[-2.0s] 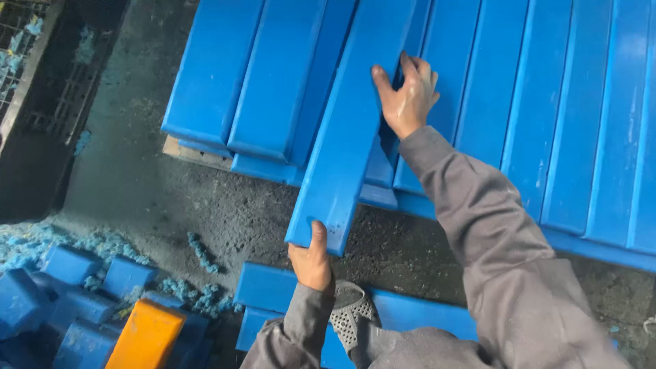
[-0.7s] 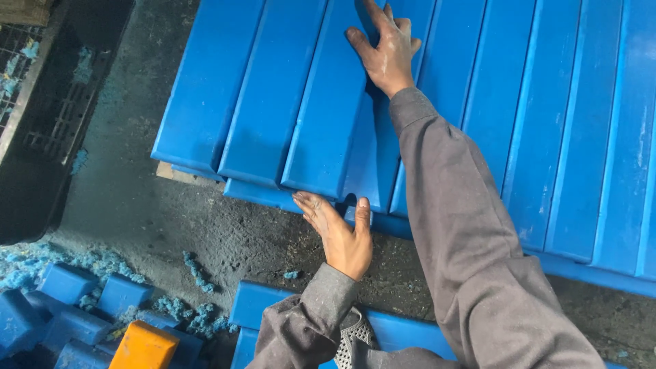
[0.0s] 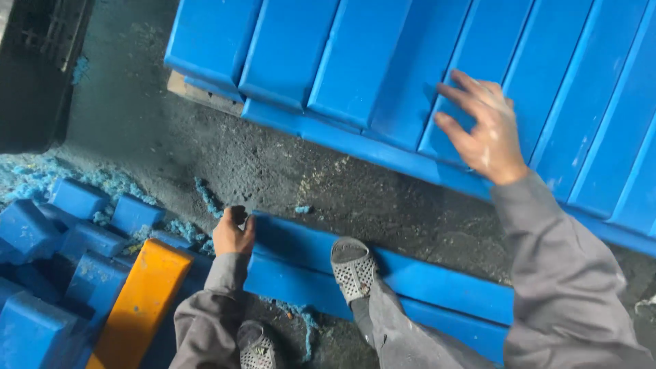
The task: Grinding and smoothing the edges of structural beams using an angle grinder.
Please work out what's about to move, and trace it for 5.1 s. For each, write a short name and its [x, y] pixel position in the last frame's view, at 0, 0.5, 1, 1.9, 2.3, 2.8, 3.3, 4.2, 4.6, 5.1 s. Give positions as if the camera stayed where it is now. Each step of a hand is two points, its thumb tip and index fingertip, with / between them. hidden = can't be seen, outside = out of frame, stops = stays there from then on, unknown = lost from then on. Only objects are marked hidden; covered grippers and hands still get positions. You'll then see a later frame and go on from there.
long blue beam: [420, 280] [420, 280] [449, 313] [402, 213] [364, 170] [386, 63] [366, 25] [458, 47] stops
long blue beam: [430, 320] [430, 320] [430, 320] [430, 320] [430, 320] [430, 320] [430, 320] [452, 322] outside [601, 221]
left hand: [249, 210]/[240, 206] [249, 196]/[240, 193] [239, 220]/[227, 225] [248, 311]/[265, 303] [328, 285]/[326, 278] [332, 153]/[329, 162] [344, 75]/[339, 89] [255, 309]/[265, 260] [257, 345]/[257, 287] [393, 312]/[340, 272]
right hand: [436, 120]/[442, 88] [472, 207]/[472, 195] [435, 278]/[422, 280] [356, 235]/[374, 215] [345, 259]/[373, 227] [347, 110]/[378, 83] [364, 35]/[385, 7] [429, 301]/[425, 295] [480, 298]/[472, 285] [457, 131]/[486, 112]

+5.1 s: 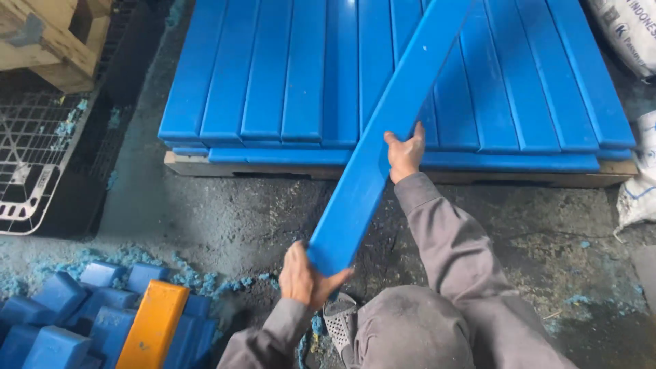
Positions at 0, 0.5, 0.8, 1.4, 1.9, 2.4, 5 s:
long blue beam: [395, 118] [388, 95] [389, 90] [386, 64] [388, 70] [362, 88] hidden
left hand: [349, 273]/[306, 244] [375, 193]/[367, 199] [373, 177]/[370, 179] [378, 123]/[375, 134] [382, 123]/[378, 135] [243, 165]/[242, 166] unknown
right hand: [387, 130]/[408, 116] [375, 149]/[399, 133] [377, 126]/[399, 112] [386, 75]/[405, 64] [391, 78]/[408, 66] [399, 79]/[408, 72] outside

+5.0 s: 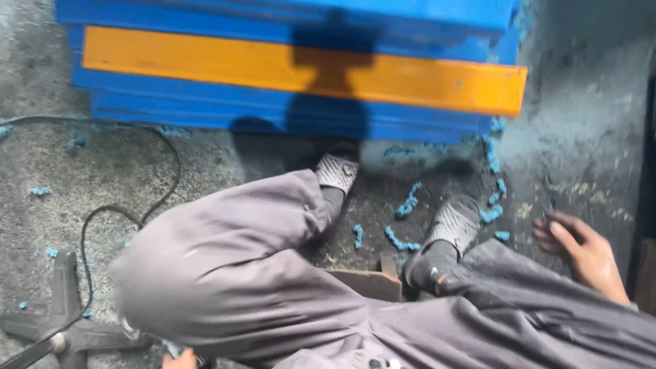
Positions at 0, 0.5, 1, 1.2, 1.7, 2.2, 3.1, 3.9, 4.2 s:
long orange beam: [302, 71] [302, 71] [330, 73] [328, 68] [322, 92] [331, 121] [334, 133] [342, 137] [351, 134]
angle grinder: hidden [456, 153] [595, 247] [564, 247] [542, 250] [547, 256] [529, 246] stops
right hand: [556, 225]/[546, 214] [471, 241]/[447, 205] [579, 245]/[569, 243] [550, 249]/[542, 246] [532, 254]/[523, 247] [534, 260]/[528, 252] [518, 252]/[509, 245] [521, 245]/[509, 244] [523, 240]/[515, 245]

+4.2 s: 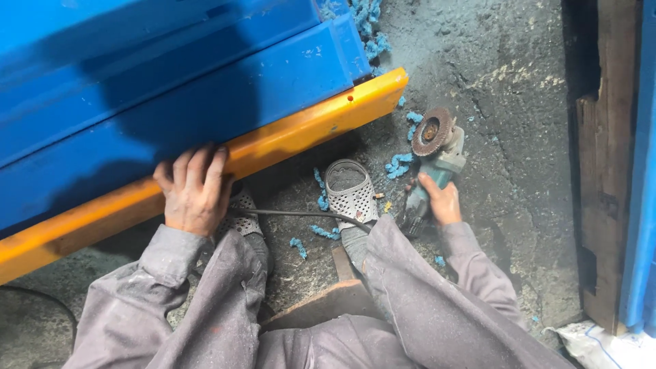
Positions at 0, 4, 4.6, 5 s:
long orange beam: [195, 176] [87, 268] [197, 237] [391, 119]
angle grinder: [434, 172] [451, 176] stops
left hand: [231, 179]/[221, 148] outside [25, 308]/[48, 236] [433, 178]/[426, 149]

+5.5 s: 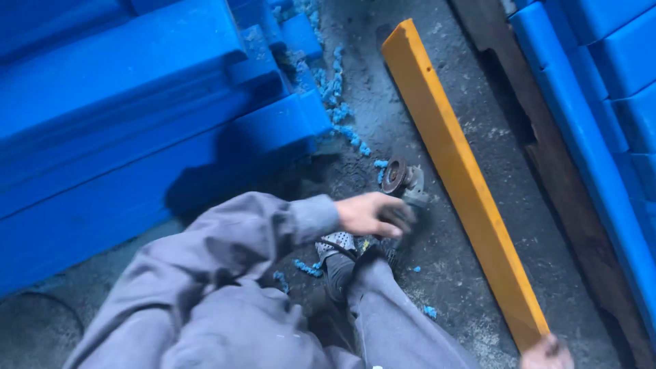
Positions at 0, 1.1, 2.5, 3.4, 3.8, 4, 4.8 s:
long orange beam: hidden [462, 173] [509, 168] [493, 169] [484, 184] stops
angle grinder: [403, 200] [403, 200] [403, 200] [403, 200] [403, 200] [403, 200] [424, 213]
long blue beam: [154, 184] [166, 194] [168, 187] [143, 217] [117, 111] outside [175, 191]
left hand: [395, 235]/[409, 224] [177, 228]/[148, 177] [183, 220]/[147, 190] [207, 230]/[182, 178] [160, 181]/[91, 99] [83, 180]/outside [56, 216]/[89, 213]

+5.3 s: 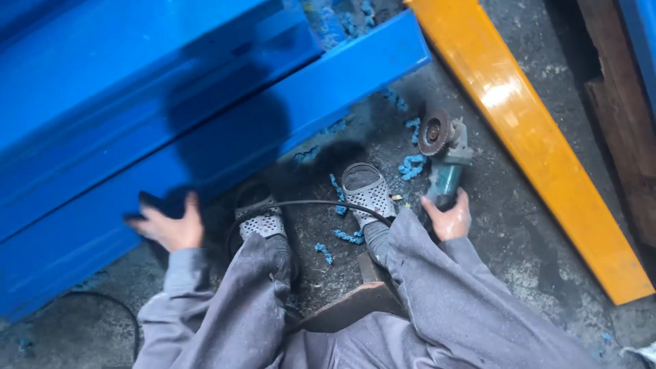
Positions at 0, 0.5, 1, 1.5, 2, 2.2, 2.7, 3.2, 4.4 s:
angle grinder: [447, 169] [474, 152] [515, 99] [516, 117] [520, 75] [529, 160] [519, 158] [392, 98] [383, 57]
long blue beam: [205, 159] [205, 159] [205, 159] [205, 159] [205, 159] [212, 133] [209, 140] [205, 140] [213, 123]
left hand: [182, 191]/[151, 189] [414, 227]/[409, 180] [458, 220]/[465, 172] [442, 196]/[419, 182] [378, 162]/[374, 130] [257, 174]/[241, 124] [196, 179]/[179, 124] [188, 165]/[177, 134] [191, 148]/[177, 122]
right hand: [426, 200]/[458, 189] [458, 192]/[474, 162] [499, 141]/[505, 117] [471, 134]/[507, 103] [488, 106]/[543, 58] [502, 181]/[534, 147] [486, 182]/[525, 136] [386, 141]/[427, 93] [385, 109]/[419, 56]

